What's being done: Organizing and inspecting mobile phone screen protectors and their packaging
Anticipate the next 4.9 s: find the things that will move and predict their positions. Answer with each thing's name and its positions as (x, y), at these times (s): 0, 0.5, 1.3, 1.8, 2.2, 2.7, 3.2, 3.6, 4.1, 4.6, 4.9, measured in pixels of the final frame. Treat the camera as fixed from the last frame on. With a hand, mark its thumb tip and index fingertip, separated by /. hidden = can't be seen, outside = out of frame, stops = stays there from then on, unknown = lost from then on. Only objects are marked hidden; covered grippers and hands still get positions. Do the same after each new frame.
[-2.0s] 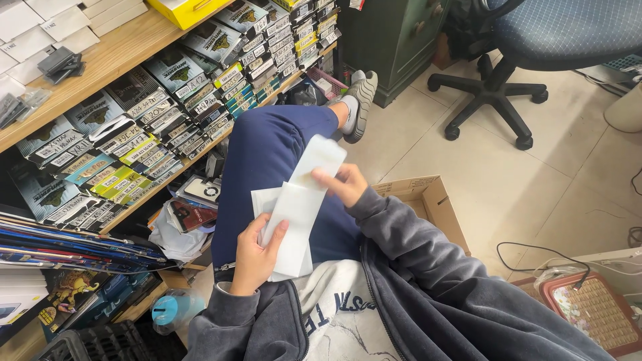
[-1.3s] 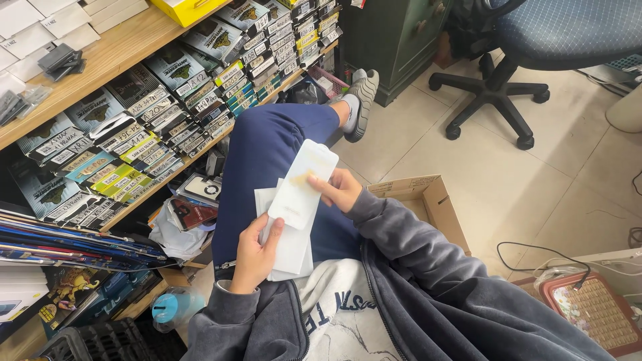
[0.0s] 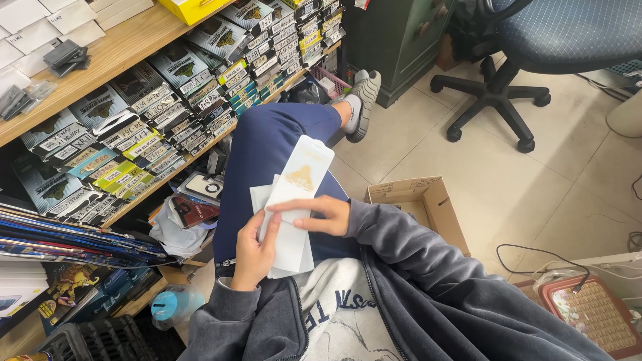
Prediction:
screen protector with gold logo: (300, 179) (299, 180) (295, 179) (291, 176) (286, 174) (285, 173) (283, 173) (286, 174) (287, 174) (286, 172) (291, 175)
left hand: (279, 213)/(285, 212) (278, 214)/(285, 217) (273, 215)/(279, 218) (269, 215)/(277, 217) (267, 211)/(275, 219) (265, 209)/(275, 220) (264, 211)/(272, 219) (266, 211)/(274, 221) (265, 211)/(272, 224) (264, 212)/(272, 220) (270, 211)/(278, 223)
right hand: (292, 222)/(269, 206) (292, 226)/(270, 207) (309, 191)/(299, 165) (298, 214)/(279, 199) (299, 216)/(280, 202) (311, 180)/(308, 143) (299, 209)/(285, 202) (301, 200)/(289, 179) (307, 189)/(297, 159) (295, 225)/(277, 211) (312, 174)/(314, 134)

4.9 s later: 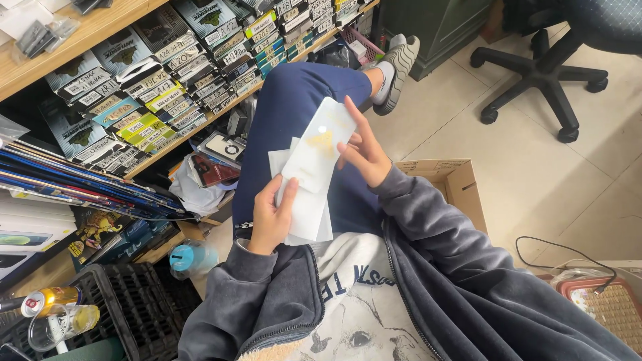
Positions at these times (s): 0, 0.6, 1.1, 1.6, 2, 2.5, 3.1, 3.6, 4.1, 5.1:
right hand: (341, 145)/(347, 101) (342, 143)/(345, 102) (326, 172)/(315, 139) (321, 186)/(304, 166) (323, 182)/(310, 149) (334, 152)/(332, 114) (343, 144)/(346, 103) (322, 182)/(307, 158) (318, 203)/(297, 171) (330, 161)/(335, 113)

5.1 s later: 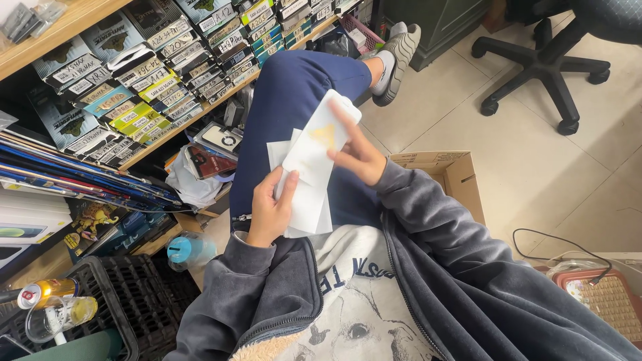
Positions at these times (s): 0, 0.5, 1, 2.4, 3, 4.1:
screen protector with gold logo: (322, 137) (318, 134) (314, 131) stops
right hand: (328, 153)/(333, 103) (338, 137)/(347, 91) (338, 145)/(336, 101) (338, 146)/(331, 111) (334, 148)/(337, 102) (330, 165)/(317, 141)

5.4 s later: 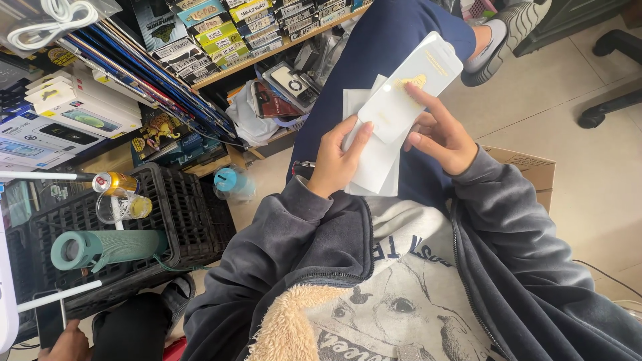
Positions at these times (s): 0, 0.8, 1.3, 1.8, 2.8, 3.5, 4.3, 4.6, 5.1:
screen protector with gold logo: (410, 86) (411, 88) (412, 87) (411, 88) (411, 86) (410, 85) (418, 97) stops
right hand: (413, 136)/(410, 88) (409, 142)/(398, 103) (410, 141)/(399, 102) (404, 147)/(391, 111) (398, 153)/(379, 133) (407, 139)/(398, 104) (410, 132)/(424, 81) (414, 127)/(428, 72) (417, 125)/(437, 68)

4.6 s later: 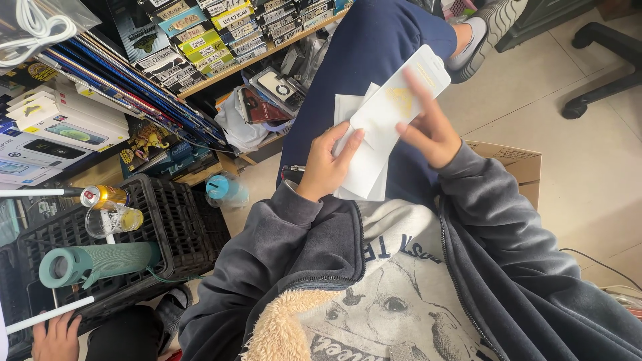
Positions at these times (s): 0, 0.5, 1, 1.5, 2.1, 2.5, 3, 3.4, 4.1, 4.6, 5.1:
screen protector with gold logo: (400, 98) (402, 98) (400, 96) (400, 96) (397, 94) (391, 86) (388, 82) (396, 94) stops
left hand: (362, 133)/(361, 144) (363, 133)/(361, 146) (364, 130)/(362, 145) (363, 132)/(363, 141) (361, 131)/(362, 140) (355, 126)/(360, 134) (351, 125)/(358, 130) (360, 131)/(361, 142) (356, 132)/(356, 147) (357, 133)/(355, 147) (361, 133)/(361, 140)
right hand: (398, 125)/(408, 71) (401, 123)/(417, 66) (387, 138)/(391, 81) (393, 135)/(395, 85) (403, 124)/(415, 73) (390, 139)/(378, 111) (383, 157)/(366, 139) (402, 122)/(419, 68) (391, 146)/(381, 101) (403, 118)/(418, 63) (402, 121)/(412, 70)

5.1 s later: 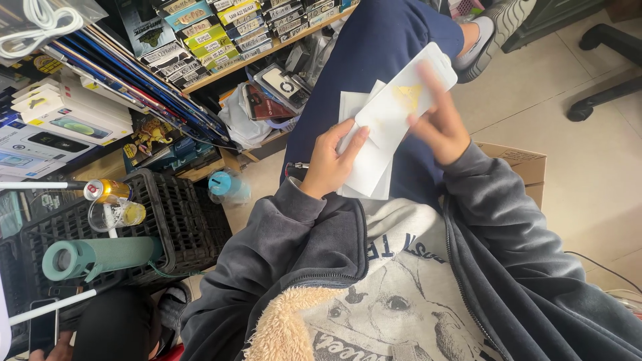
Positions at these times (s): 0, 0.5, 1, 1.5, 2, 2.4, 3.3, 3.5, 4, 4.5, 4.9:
screen protector with gold logo: (405, 95) (402, 92) (408, 111) (460, 69) (440, 80) (436, 85) (402, 110) (372, 150) hidden hidden hidden
single white paper sleeve: (369, 161) (368, 159) (371, 170) (377, 154) (377, 152) (377, 153) (369, 155) (371, 153) (493, 83) (492, 202) (477, 205)
left hand: (367, 131)/(367, 138) (365, 129)/(367, 139) (379, 134)/(385, 138) (374, 138)/(377, 142) (377, 130)/(381, 137) (379, 135)/(377, 149) (366, 137)/(365, 137) (360, 133)/(363, 139) (362, 128)/(376, 132) stops
right hand: (408, 120)/(420, 69) (415, 119)/(423, 82) (415, 108)/(408, 104) (471, 78)/(460, 64) (454, 88)/(449, 83) (450, 91)/(441, 89) (406, 121)/(435, 57) (398, 132)/(392, 108) (549, 82)/(554, 68) (517, 206)/(528, 203) (497, 206)/(500, 197)

